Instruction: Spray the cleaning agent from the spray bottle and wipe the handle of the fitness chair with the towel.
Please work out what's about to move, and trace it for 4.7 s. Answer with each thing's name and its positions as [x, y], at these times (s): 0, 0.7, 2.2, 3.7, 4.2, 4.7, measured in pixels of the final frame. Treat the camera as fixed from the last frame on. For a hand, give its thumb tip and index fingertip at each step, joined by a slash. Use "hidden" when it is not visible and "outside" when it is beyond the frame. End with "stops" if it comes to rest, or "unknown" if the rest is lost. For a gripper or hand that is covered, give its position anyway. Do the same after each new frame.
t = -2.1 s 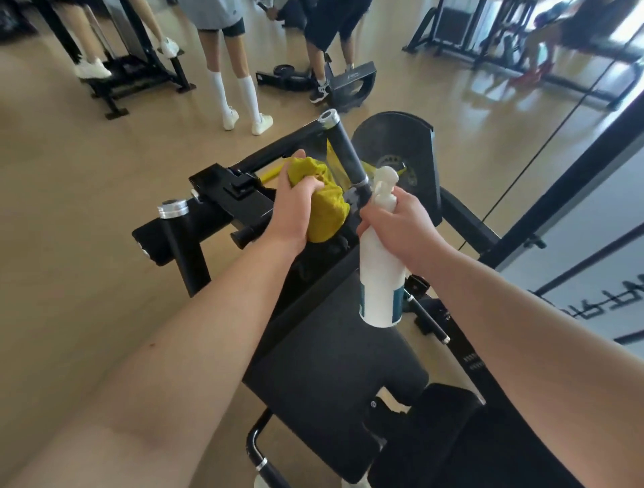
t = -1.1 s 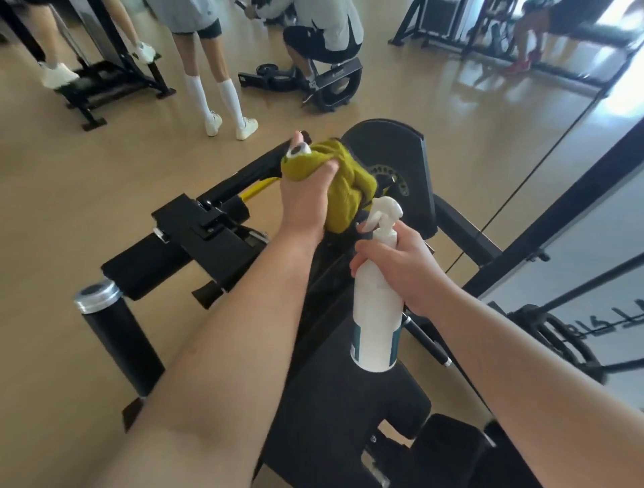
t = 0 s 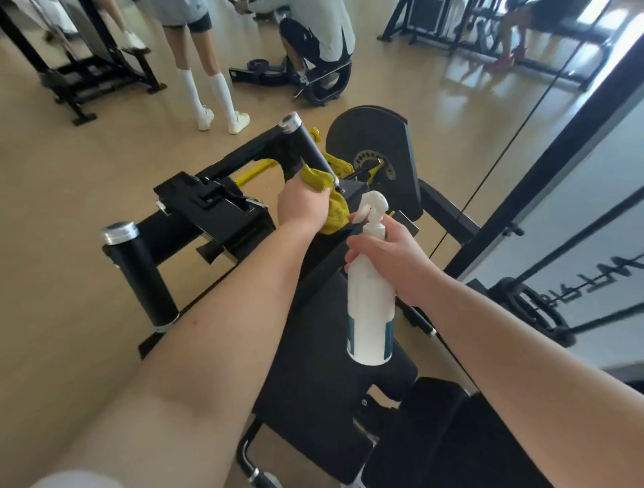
white spray bottle with teal label: [370, 290] [379, 376] [377, 358] [330, 405] [375, 361] [407, 335]
yellow and black towel: [329, 199] [312, 358] [311, 376] [241, 331] [321, 260] [380, 202]
left hand: [332, 179]/[328, 183] [328, 332]/[304, 299] [284, 361]/[302, 353] [253, 372]/[264, 329] [326, 295]/[355, 265] [383, 231]/[407, 206]
right hand: [347, 240]/[350, 223] [345, 337]/[346, 314] [361, 312]/[365, 304] [300, 365]/[299, 356] [353, 321]/[355, 308] [390, 298]/[395, 287]

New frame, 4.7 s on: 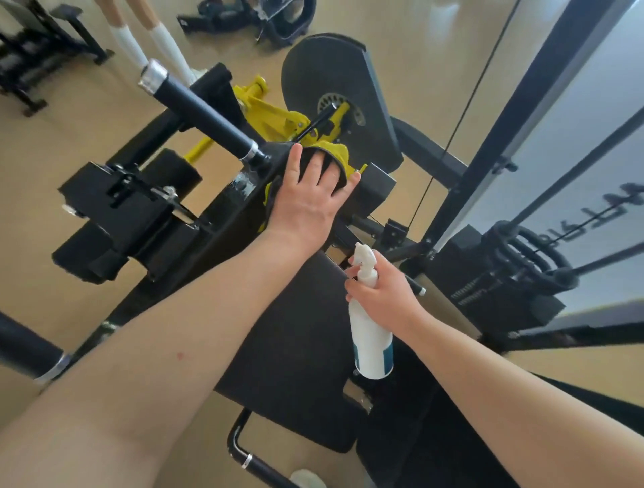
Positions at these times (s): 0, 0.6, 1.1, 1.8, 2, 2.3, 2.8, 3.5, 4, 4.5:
white spray bottle with teal label: [369, 322] [361, 352] [297, 427] outside outside outside outside outside outside outside
yellow and black towel: [320, 167] [283, 225] [185, 347] [139, 465] outside outside [196, 424] [158, 399] [226, 303] [149, 409]
left hand: [329, 203]/[354, 166] [287, 265]/[297, 241] [184, 400]/[200, 376] [167, 484]/outside outside/[154, 461] outside/[160, 456] outside outside outside/[146, 483] [150, 476]/[168, 471]
right hand: [347, 281]/[351, 268] [332, 306]/[335, 287] [253, 387]/[251, 357] outside/[149, 450] outside/[115, 451] outside/[137, 416] [196, 426]/[197, 390] [189, 426]/[139, 428] [242, 316]/[224, 277] [183, 421]/[141, 434]

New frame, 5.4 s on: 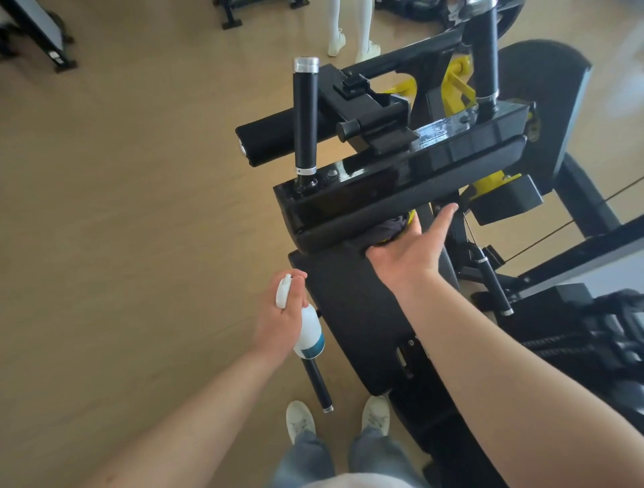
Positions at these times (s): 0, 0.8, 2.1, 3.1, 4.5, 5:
white spray bottle with teal label: [306, 325] [368, 299] [415, 268] [315, 326] [406, 352] [296, 360]
yellow and black towel: [387, 230] [404, 221] [524, 164] [305, 255] [410, 277] [277, 273]
left hand: [298, 277]/[306, 279] [370, 262]/[367, 262] [423, 236]/[423, 237] [307, 279]/[309, 292] [415, 284]/[421, 282] [314, 311]/[297, 253]
right hand: [453, 202]/[399, 190] [495, 193]/[421, 183] [593, 151]/[531, 147] [373, 214]/[312, 221] [419, 299]/[414, 262] [279, 318]/[300, 256]

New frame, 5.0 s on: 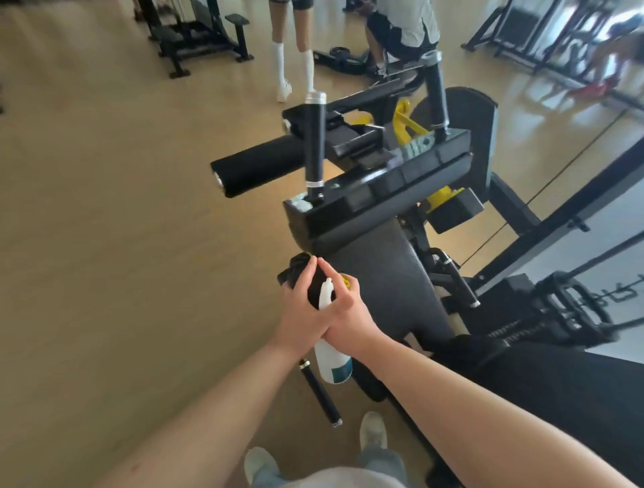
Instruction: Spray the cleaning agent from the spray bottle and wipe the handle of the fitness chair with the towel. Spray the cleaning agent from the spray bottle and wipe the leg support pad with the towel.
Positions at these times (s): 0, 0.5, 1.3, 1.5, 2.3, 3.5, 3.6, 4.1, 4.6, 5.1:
white spray bottle with teal label: [332, 350] [242, 335] [205, 214] [205, 192] [238, 144] [260, 133] [253, 134] [220, 143] [194, 155] [183, 162]
yellow and black towel: [304, 274] [194, 265] [173, 159] [180, 137] [242, 98] [280, 116] [278, 116] [250, 121] [232, 124] [229, 120]
left hand: [352, 295]/[318, 254] [191, 270]/[179, 239] [197, 162]/[198, 164] [201, 141]/[204, 146] [250, 98]/[256, 108] [292, 103]/[292, 111] [291, 102]/[290, 111] [264, 106]/[263, 115] [245, 107]/[248, 117] [236, 100]/[242, 109]
right hand: [306, 317]/[319, 258] [235, 299]/[234, 257] [185, 184]/[183, 181] [188, 169]/[186, 161] [237, 121]/[251, 120] [275, 120]/[278, 127] [270, 121]/[273, 129] [238, 126]/[243, 136] [212, 137]/[218, 147] [200, 141]/[207, 154]

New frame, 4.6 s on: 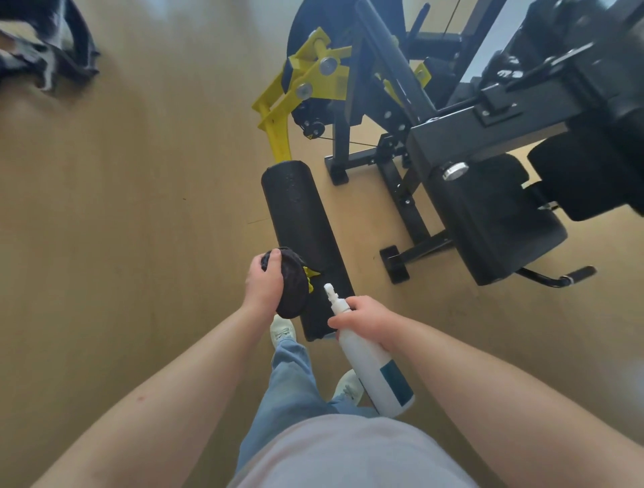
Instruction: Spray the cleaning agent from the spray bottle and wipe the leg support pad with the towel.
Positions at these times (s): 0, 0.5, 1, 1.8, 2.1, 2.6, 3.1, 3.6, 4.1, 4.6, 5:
white spray bottle with teal label: [368, 358] [385, 378] [370, 345] [398, 347] [401, 354] [367, 318] [339, 260] [341, 267] [380, 322] [362, 280] [347, 243]
yellow and black towel: [291, 283] [286, 284] [295, 267] [346, 299] [349, 302] [334, 305] [314, 213] [322, 217] [347, 316] [324, 239] [294, 150]
left hand: [273, 248]/[276, 253] [260, 258]/[258, 256] [277, 245]/[277, 237] [345, 292]/[348, 269] [355, 297]/[361, 285] [334, 293]/[336, 291] [306, 206]/[309, 207] [315, 201]/[315, 216] [355, 324]/[343, 317] [326, 231]/[319, 232] [298, 142]/[290, 153]
right hand: [327, 321]/[335, 317] [337, 344]/[344, 338] [340, 299]/[343, 301] [374, 300]/[377, 300] [376, 306]/[380, 303] [348, 278]/[354, 273] [323, 226]/[329, 221] [326, 233]/[329, 232] [350, 290]/[349, 288] [336, 250]/[336, 243] [321, 213]/[324, 210]

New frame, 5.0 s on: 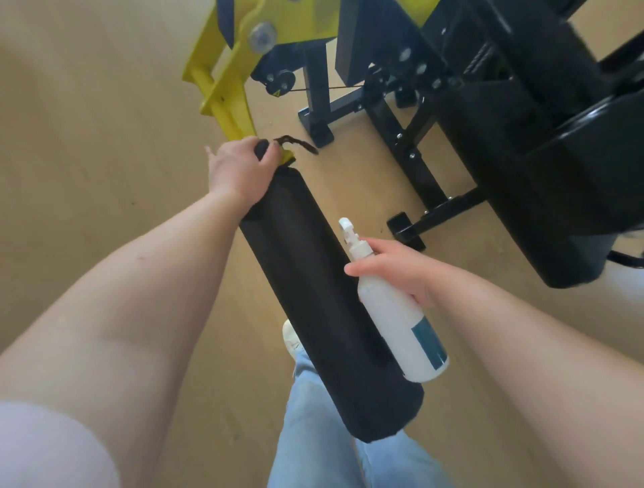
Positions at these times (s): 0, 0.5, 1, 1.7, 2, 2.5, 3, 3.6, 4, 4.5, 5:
white spray bottle with teal label: [394, 310] [420, 347] [431, 368] [450, 384] [446, 373] [412, 329] [393, 335] [390, 337] [307, 281] [347, 339] [418, 428]
yellow and black towel: [272, 154] [320, 288] [364, 316] [405, 419] [406, 409] [336, 276] [286, 185] [242, 185] [223, 225] [236, 277] [272, 340]
left hand: [278, 141]/[266, 158] [355, 290]/[353, 293] [363, 315]/[348, 327] [421, 428]/[408, 438] [410, 418]/[383, 415] [335, 278]/[319, 283] [298, 189]/[284, 198] [241, 177]/[242, 204] [194, 204]/[204, 220] [203, 250]/[217, 268] [236, 316]/[242, 323]
right hand: [343, 266]/[344, 252] [372, 306]/[370, 294] [382, 331]/[378, 318] [397, 350]/[392, 337] [390, 344]/[384, 325] [361, 297]/[357, 281] [349, 290]/[352, 281] [326, 291]/[319, 273] [254, 238]/[267, 234] [297, 294]/[305, 283] [358, 384]/[360, 364]

